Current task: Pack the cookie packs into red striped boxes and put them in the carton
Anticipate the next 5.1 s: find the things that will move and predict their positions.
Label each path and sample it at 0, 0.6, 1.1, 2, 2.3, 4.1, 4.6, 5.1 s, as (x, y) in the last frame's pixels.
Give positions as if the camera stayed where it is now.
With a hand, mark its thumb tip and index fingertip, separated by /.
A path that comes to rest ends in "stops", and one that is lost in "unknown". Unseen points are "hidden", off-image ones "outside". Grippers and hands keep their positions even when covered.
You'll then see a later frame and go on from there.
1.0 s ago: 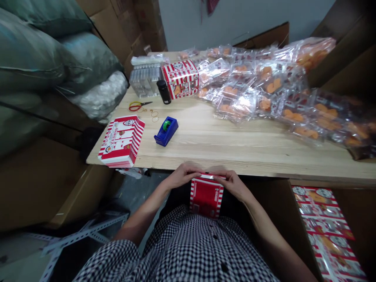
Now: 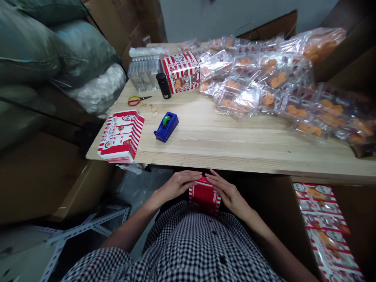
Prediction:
red striped box: (204, 195) (205, 195) (225, 147) (212, 145) (214, 143) (363, 217) (330, 195) (330, 195)
red striped box: (120, 134) (120, 134) (120, 134) (120, 134) (120, 134) hidden (122, 133) (160, 120)
left hand: (196, 185)/(204, 177) (158, 130)/(157, 130) (160, 126)/(159, 131) (220, 139)/(218, 145) (217, 138)/(216, 145) unknown
right hand: (216, 188)/(206, 178) (211, 182)/(205, 179) (245, 146)/(242, 139) (223, 148)/(217, 141) (221, 148)/(216, 137) outside unknown

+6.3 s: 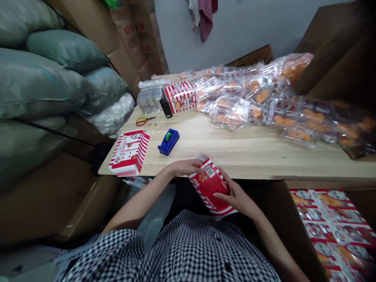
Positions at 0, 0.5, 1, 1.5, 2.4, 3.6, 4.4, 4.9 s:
red striped box: (212, 187) (212, 173) (215, 164) (212, 181) (214, 190) (214, 201) (211, 201) (212, 206)
left hand: (209, 175)/(210, 176) (214, 161)/(216, 160) (220, 182)/(210, 165) (207, 180)/(206, 174) (203, 181)/(207, 174) (201, 173)/(202, 180) (203, 171)/(205, 165) (205, 180)/(210, 177)
right hand: (216, 194)/(217, 170) (213, 185)/(223, 162) (209, 185)/(229, 164) (215, 182)/(216, 170) (224, 191)/(219, 183) (229, 176)/(227, 178) (225, 173)/(222, 166) (227, 181)/(226, 182)

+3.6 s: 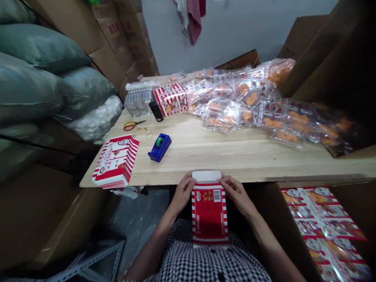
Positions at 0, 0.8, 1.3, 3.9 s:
red striped box: (209, 211) (207, 211) (208, 217) (226, 170)
left hand: (195, 181)/(197, 189) (197, 179)/(199, 172) (199, 189)/(204, 185) (151, 160)/(152, 162)
right hand: (223, 183)/(222, 185) (220, 181)/(216, 173) (222, 189)/(221, 189) (248, 166)/(250, 156)

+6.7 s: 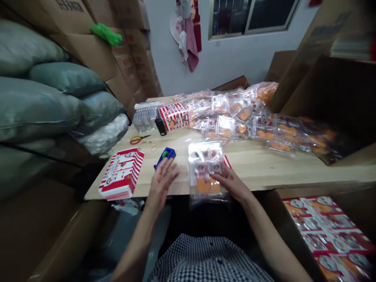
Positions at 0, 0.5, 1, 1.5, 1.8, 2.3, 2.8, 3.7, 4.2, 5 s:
red striped box: (226, 164) (210, 169) (213, 173) (212, 176) (214, 174) (205, 174) (208, 172) (204, 170) (207, 177) (208, 223)
clear plastic cookie pack: (207, 172) (171, 187) (176, 183) (181, 182) (187, 176) (189, 162) (208, 164) (205, 163) (207, 166) hidden
left hand: (173, 172)/(170, 158) (158, 193)/(160, 186) (171, 189)/(173, 186) (179, 186)/(181, 184) (184, 176)/(183, 171) (189, 170)/(193, 166) (202, 171)/(205, 165) (191, 161)/(197, 159) (196, 163)/(200, 164) (197, 199)/(203, 194)
right hand: (212, 174)/(209, 167) (209, 187)/(200, 158) (210, 188)/(200, 160) (210, 191)/(198, 165) (209, 189)/(202, 163) (198, 186)/(201, 158) (215, 169)/(224, 153) (218, 161)/(217, 162) (220, 161)/(215, 157) (220, 197)/(216, 194)

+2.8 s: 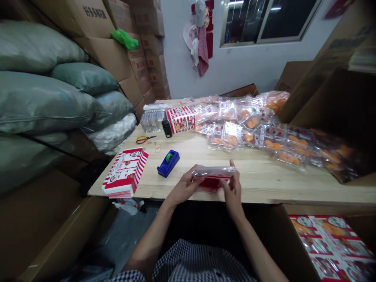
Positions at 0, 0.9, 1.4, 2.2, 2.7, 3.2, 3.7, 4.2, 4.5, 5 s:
red striped box: (212, 179) (208, 177) (211, 185) (209, 234) (211, 234) (211, 235) (212, 231) (212, 235) (212, 238) (212, 234)
left hand: (207, 178)/(210, 172) (196, 167)/(202, 165) (200, 169)/(205, 170) (199, 206)/(206, 202) (201, 205)/(208, 202) (202, 206)/(209, 207) (207, 200)/(211, 200) (204, 213)/(212, 203) (203, 218)/(210, 210) (161, 166)/(161, 166)
right hand: (220, 177)/(230, 161) (223, 169)/(223, 171) (226, 169)/(221, 164) (223, 206)/(219, 204) (226, 207)/(221, 204) (223, 211)/(217, 211) (218, 202)/(213, 201) (222, 211)/(213, 205) (219, 222)/(212, 212) (217, 209)/(213, 206)

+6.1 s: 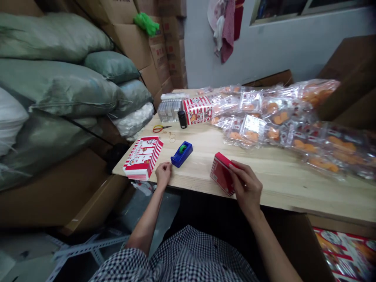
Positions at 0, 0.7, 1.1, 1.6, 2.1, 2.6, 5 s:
left hand: (171, 164)/(171, 168) (225, 167)/(212, 153) (219, 165)/(206, 147) (227, 162)/(212, 149) (225, 165)/(216, 151) (226, 163)/(224, 158) (148, 157)/(148, 159)
right hand: (234, 172)/(227, 165) (232, 173)/(230, 160) (234, 171)/(243, 155) (232, 173)/(230, 160) (234, 171)/(238, 153) (234, 164)/(231, 157) unknown

